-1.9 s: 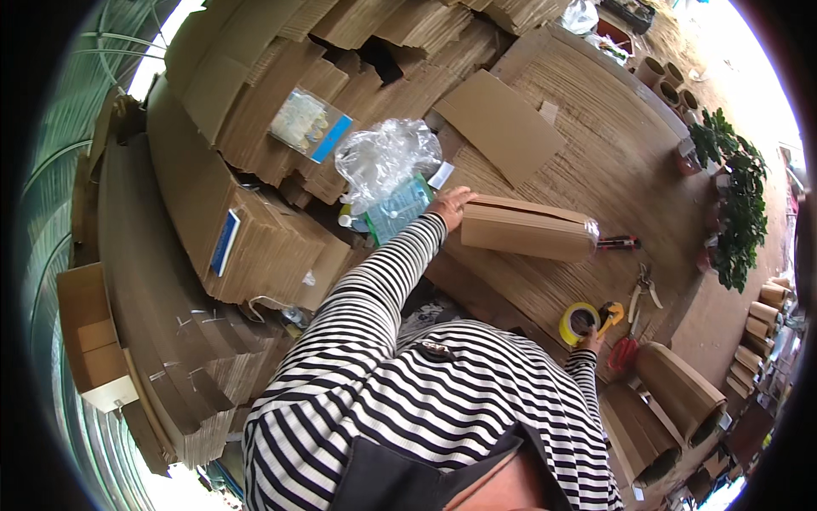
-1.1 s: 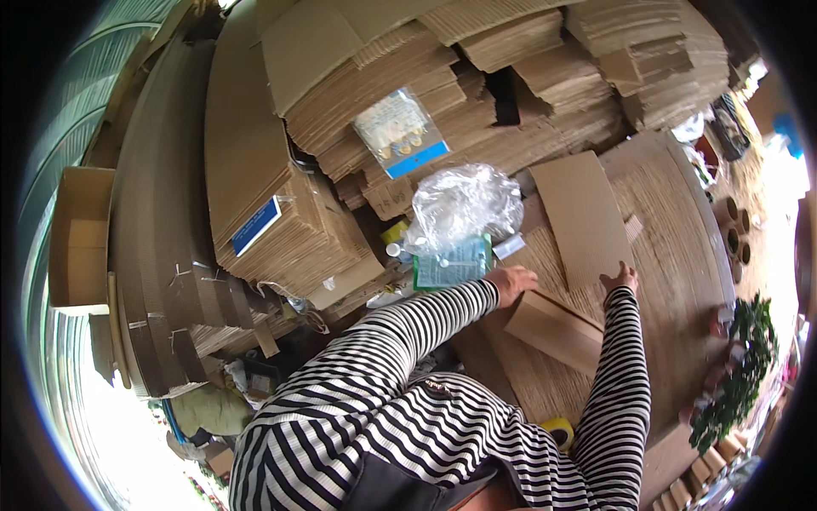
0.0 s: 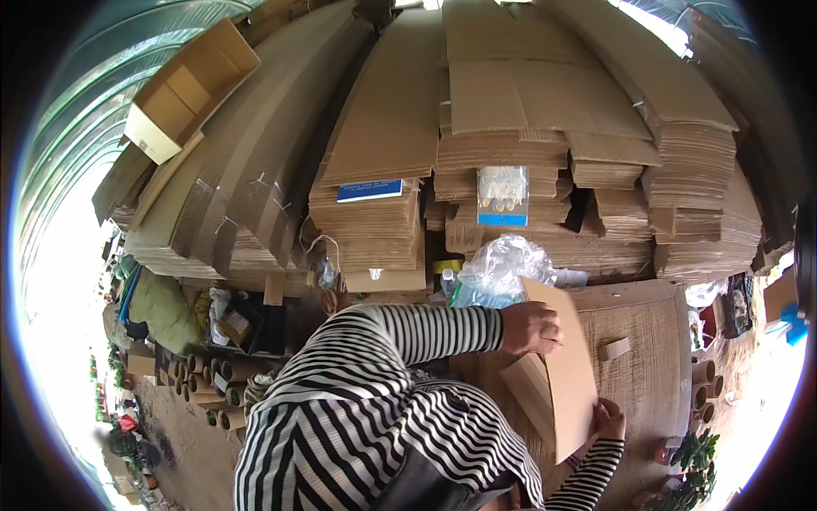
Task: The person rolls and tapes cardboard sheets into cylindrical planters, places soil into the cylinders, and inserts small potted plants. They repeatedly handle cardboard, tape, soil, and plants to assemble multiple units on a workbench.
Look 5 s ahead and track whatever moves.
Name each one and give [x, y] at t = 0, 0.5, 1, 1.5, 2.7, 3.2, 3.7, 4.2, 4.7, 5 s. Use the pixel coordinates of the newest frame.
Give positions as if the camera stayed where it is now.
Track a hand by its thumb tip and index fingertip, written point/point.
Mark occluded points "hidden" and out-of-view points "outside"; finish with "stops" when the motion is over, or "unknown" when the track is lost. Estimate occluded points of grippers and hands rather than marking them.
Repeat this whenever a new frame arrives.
small flat cardboard piece: [567, 368] [512, 422] [486, 370] [459, 293] [582, 256] [594, 255] stops
left hand: [542, 349]/[559, 348] [490, 389]/[492, 382] [463, 371]/[469, 359] [384, 288]/[390, 282] [353, 348]/[355, 344] [360, 266]/[363, 254] [376, 179]/[377, 162] [359, 167]/[357, 162] [355, 167]/[344, 145] [349, 169]/[341, 152]
right hand: [603, 406]/[603, 401] [516, 431]/[555, 407] [524, 399]/[526, 395] [516, 348]/[520, 335] [619, 255]/[628, 239] [518, 290]/[528, 276] [461, 211]/[467, 203] [448, 150]/[459, 145] [449, 162]/[460, 155] [435, 160]/[450, 152]

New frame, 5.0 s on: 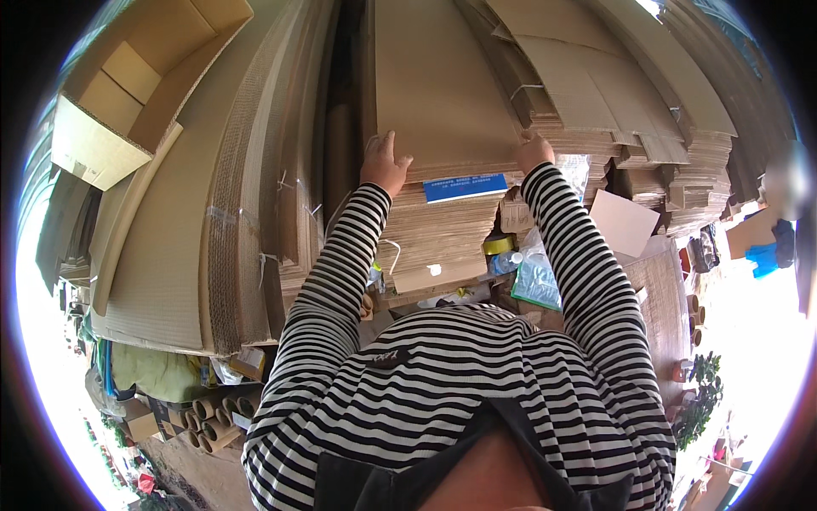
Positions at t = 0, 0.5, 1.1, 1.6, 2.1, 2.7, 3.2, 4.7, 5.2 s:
long corrugated cardboard sheet: [438, 83] [440, 51] [481, 52] [492, 73] [445, 92] [454, 102] [427, 90] [391, 21] [391, 29]
left hand: [407, 156]/[388, 133] [409, 127]/[399, 124] [468, 137]/[461, 132] [435, 115]/[440, 98] [428, 287]/[421, 263] [449, 259]/[438, 244] [457, 237]/[430, 217] [397, 119]/[362, 82] [391, 120]/[358, 94]
right hand: [509, 145]/[517, 135] [538, 96]/[527, 103] [544, 166]/[532, 154] [556, 185]/[550, 145] [494, 254]/[494, 254] [497, 250]/[492, 243] [514, 227]/[533, 197] [481, 94]/[514, 59] [475, 74]/[501, 39]

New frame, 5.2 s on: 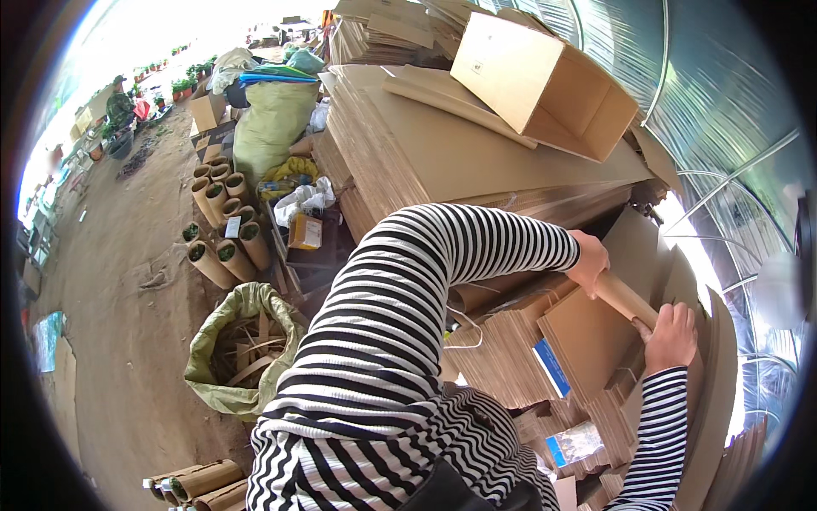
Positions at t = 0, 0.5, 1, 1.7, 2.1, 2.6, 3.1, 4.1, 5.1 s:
long corrugated cardboard sheet: [632, 262] [640, 263] [642, 274] [622, 284] [617, 292] [617, 302] [652, 410] outside outside
left hand: [594, 291]/[598, 265] [600, 269]/[606, 244] [589, 282]/[592, 257] [584, 285]/[591, 260] [584, 288]/[584, 266] [589, 320]/[591, 296] [626, 402]/[637, 380] outside outside
right hand: [639, 320]/[664, 319] [637, 320]/[658, 312] [646, 319]/[664, 311] [648, 320]/[658, 312] [657, 315]/[661, 317] [668, 305]/[670, 307] [676, 472]/[687, 470] outside outside

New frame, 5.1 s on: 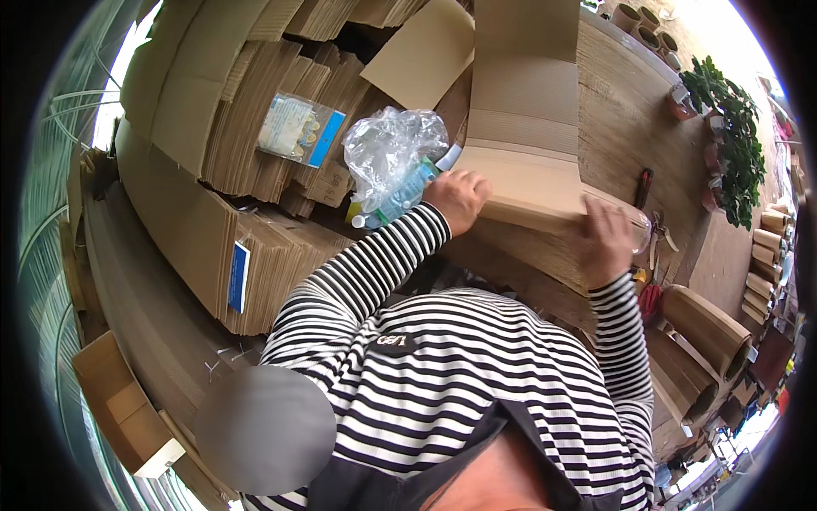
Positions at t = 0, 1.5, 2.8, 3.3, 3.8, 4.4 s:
long corrugated cardboard sheet: [523, 128] [606, 56] [567, 94] [573, 72] [576, 52] [578, 68]
left hand: [482, 196]/[482, 190] [559, 78]/[564, 69] [558, 140]/[553, 130] [569, 91]/[559, 91] [568, 61]/[558, 64] [561, 126]/[557, 109]
right hand: [584, 229]/[591, 196] [619, 133]/[624, 121] [576, 153]/[579, 137] [582, 92]/[589, 91] [569, 79]/[576, 74] [567, 132]/[572, 114]

